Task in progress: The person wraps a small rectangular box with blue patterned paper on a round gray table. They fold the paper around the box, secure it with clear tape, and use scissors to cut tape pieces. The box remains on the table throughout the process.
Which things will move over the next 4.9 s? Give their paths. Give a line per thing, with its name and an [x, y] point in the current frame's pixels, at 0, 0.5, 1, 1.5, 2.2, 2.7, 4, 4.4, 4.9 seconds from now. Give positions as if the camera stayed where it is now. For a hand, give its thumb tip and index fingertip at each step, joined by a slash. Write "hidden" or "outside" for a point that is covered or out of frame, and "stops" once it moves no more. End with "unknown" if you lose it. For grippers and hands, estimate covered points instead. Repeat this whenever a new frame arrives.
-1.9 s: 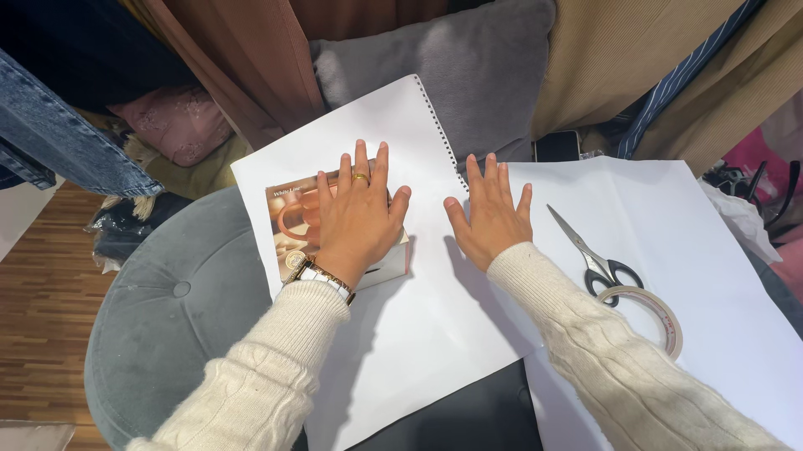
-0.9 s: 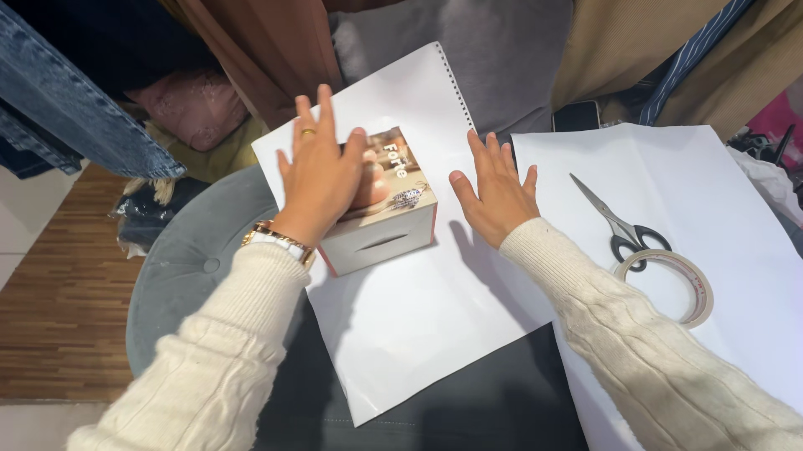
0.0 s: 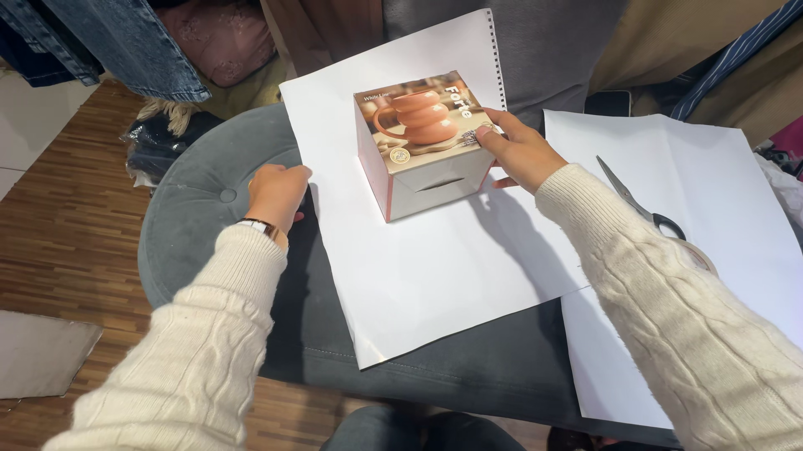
small orange Forte mug box: [424, 144] [417, 163] [417, 163] [444, 143] [457, 150] [726, 136] [640, 142] [665, 136] [618, 122]
blue patterned paper with white back and perforated edge: [420, 213] [427, 227] [451, 227] [456, 228] [463, 201] [291, 203] [311, 194] [311, 194] [318, 191]
plain white paper sheet: [671, 257] [671, 257] [671, 257] [671, 257] [671, 257] [671, 257] [626, 256] [649, 261] [649, 261]
left hand: [304, 177]/[294, 181] [311, 208]/[284, 190] [387, 244]/[339, 182] [375, 230]/[324, 166] [372, 184]/[323, 114] [206, 133]/[137, 74] [492, 152]/[473, 118] [610, 240]/[556, 185] [427, 186]/[410, 198]
right hand: [485, 132]/[489, 116] [519, 172]/[524, 160] [502, 165]/[495, 115] [521, 184]/[453, 154] [470, 200]/[461, 133] [732, 177]/[785, 105] [665, 193]/[675, 132] [682, 189]/[712, 121] [638, 173]/[664, 105]

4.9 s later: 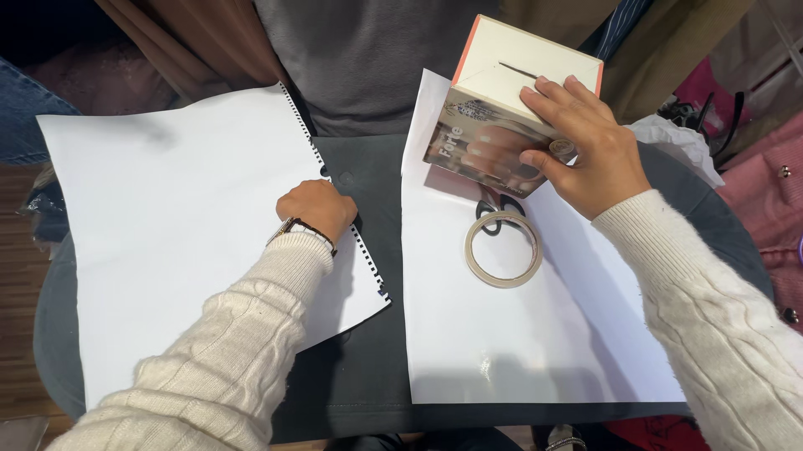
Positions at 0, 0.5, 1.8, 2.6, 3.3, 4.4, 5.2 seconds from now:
small orange Forte mug box: [508, 110] [434, 80] [281, 227] [271, 225] [325, 191] [315, 210] [273, 204]
blue patterned paper with white back and perforated edge: [207, 238] [332, 280] [335, 285] [345, 285] [354, 270] [361, 271] [345, 269]
left hand: [342, 204]/[329, 218] [474, 282]/[466, 283] [315, 198]/[307, 183] [264, 125]/[274, 117] [265, 120]/[277, 109] [281, 125]/[296, 117] [334, 179]/[315, 127]
right hand: [522, 163]/[525, 94] [471, 132]/[469, 48] [415, 97]/[412, 80] [345, 243]/[279, 188] [359, 176]/[413, 130] [356, 256]/[302, 186] [399, 91]/[417, 87]

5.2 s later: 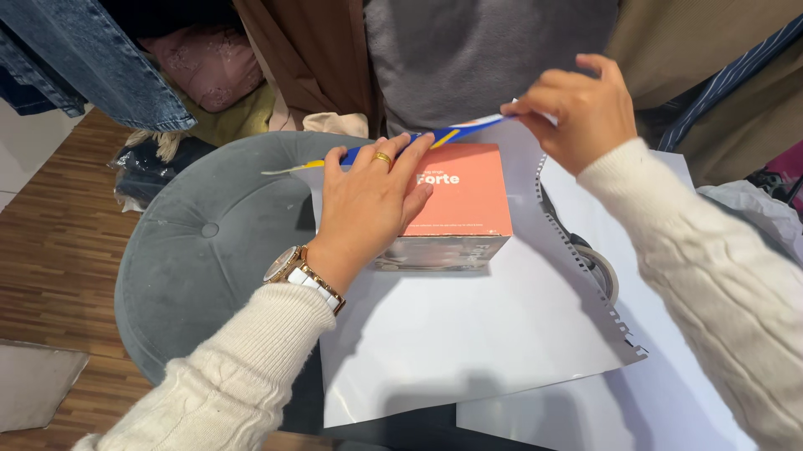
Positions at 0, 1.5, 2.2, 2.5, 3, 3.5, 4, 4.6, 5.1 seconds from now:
small orange Forte mug box: [442, 203] [436, 173] [474, 166] stops
blue patterned paper with white back and perforated edge: [458, 276] [426, 231] [429, 188] [431, 192] [442, 192] [434, 190] [445, 185] [451, 184] [451, 191]
left hand: [431, 187]/[426, 135] [414, 202]/[416, 115] [431, 170]/[426, 113] [429, 198]/[425, 134] [426, 188]/[429, 134] [416, 179]/[424, 139] [468, 168]/[440, 122] [451, 155]/[444, 126] [450, 155]/[447, 126]
right hand: [505, 114]/[523, 114] [431, 345]/[423, 288] [424, 163]/[441, 157] [442, 171]/[463, 167] [471, 172]/[462, 96] [469, 149]/[460, 130] [463, 172]/[465, 145] [520, 237]/[514, 188] [640, 287]/[658, 268]

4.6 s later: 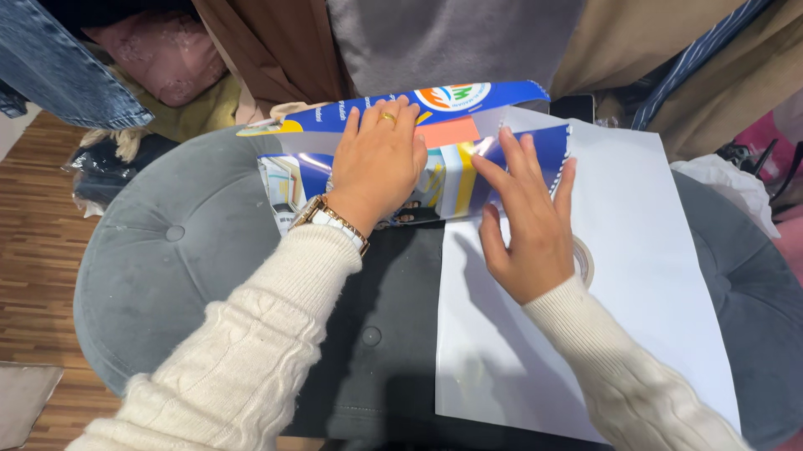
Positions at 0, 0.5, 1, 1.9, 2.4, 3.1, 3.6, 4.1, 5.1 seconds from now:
blue patterned paper with white back and perforated edge: [420, 169] [421, 175] [415, 175] [416, 211] stops
roll of clear tape: [565, 263] [565, 263] [584, 187] [475, 126] [472, 136] [463, 180] [461, 187] [431, 201] [471, 206]
left hand: [420, 139]/[411, 109] [419, 139]/[413, 109] [425, 143]/[441, 105] [451, 123]/[464, 108] [440, 134]/[449, 135] [439, 169]/[481, 151] [438, 103]/[495, 118] [426, 131]/[424, 157] [484, 121]/[505, 133]
right hand: [494, 219]/[484, 169] [619, 258]/[637, 238] [620, 166]/[620, 159] [556, 56]/[538, 40] [539, 118]/[546, 118] [551, 55]/[542, 72] [581, 43]/[558, 59] [554, 114]/[517, 83] [601, 185]/[597, 181]

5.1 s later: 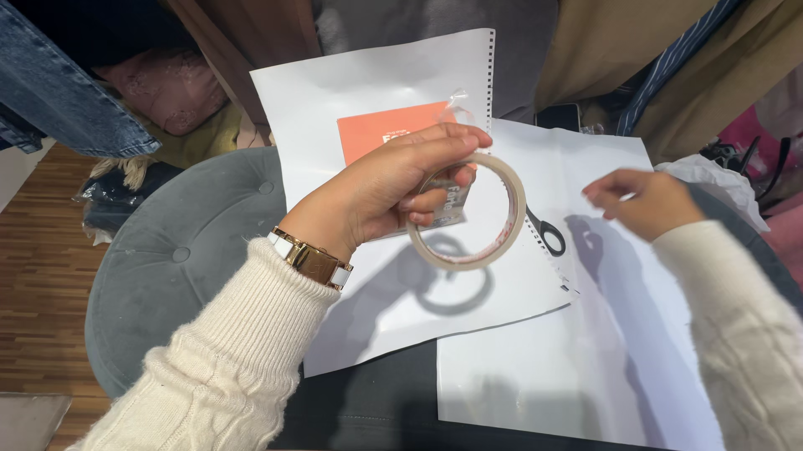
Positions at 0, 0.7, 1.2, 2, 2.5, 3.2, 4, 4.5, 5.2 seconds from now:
black-handled scissors: [537, 225] [573, 221] [646, 157] [596, 156] [638, 152] [592, 123] [616, 180] [625, 203] [577, 213]
roll of clear tape: [464, 210] [466, 173] [467, 148] [463, 160] [476, 145] [540, 196] [484, 202] [475, 207] [367, 183]
piece of clear tape: hidden hidden hidden hidden hidden hidden [488, 73] [478, 79] [337, 18]
left hand: [474, 135]/[494, 146] [509, 105]/[514, 117] [490, 72]/[502, 74] [496, 90]/[504, 97] [479, 76]/[499, 70] [526, 73]/[543, 79] [500, 91]/[523, 112] [494, 122]/[514, 113] [373, 51]/[392, 57]
right hand: [588, 195]/[585, 191] [582, 246]/[596, 234] [628, 206]/[643, 198] [605, 203]/[640, 185] [637, 203]/[648, 192] [514, 194]/[528, 177] [627, 234]/[664, 216] [643, 239]/[667, 241] [465, 59]/[457, 26]

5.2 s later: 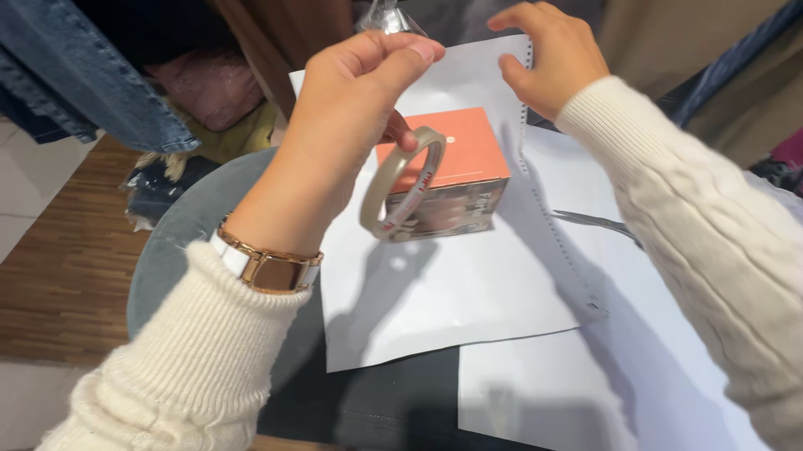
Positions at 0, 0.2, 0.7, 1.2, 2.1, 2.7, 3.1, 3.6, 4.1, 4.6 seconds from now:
blue patterned paper with white back and perforated edge: [445, 225] [438, 227] [442, 241] [446, 246] [444, 237] stops
roll of clear tape: [403, 182] [296, 197] [329, 201] [397, 220] [416, 229] [417, 231] [424, 229] [424, 230] [427, 231] [428, 236]
piece of clear tape: [386, 18] [287, 35] [321, 54] [409, 92] [418, 111] [405, 116] [436, 122] [431, 132] stops
left hand: [420, 51]/[437, 57] [324, 69]/[338, 72] [354, 86]/[363, 91] [434, 119]/[442, 126] [435, 170]/[448, 132] [434, 137]/[437, 140] [434, 154]/[427, 130] [428, 166]/[410, 115] [433, 163]/[397, 107] [439, 160]/[388, 101]
right hand: [506, 61]/[499, 27] [437, 72]/[417, 34] [473, 117]/[464, 110] [469, 148]/[464, 141] [444, 144]/[449, 143] [451, 157]/[452, 164] [446, 170]/[459, 183] [441, 170]/[456, 188] [438, 170]/[475, 178] [441, 166]/[480, 170]

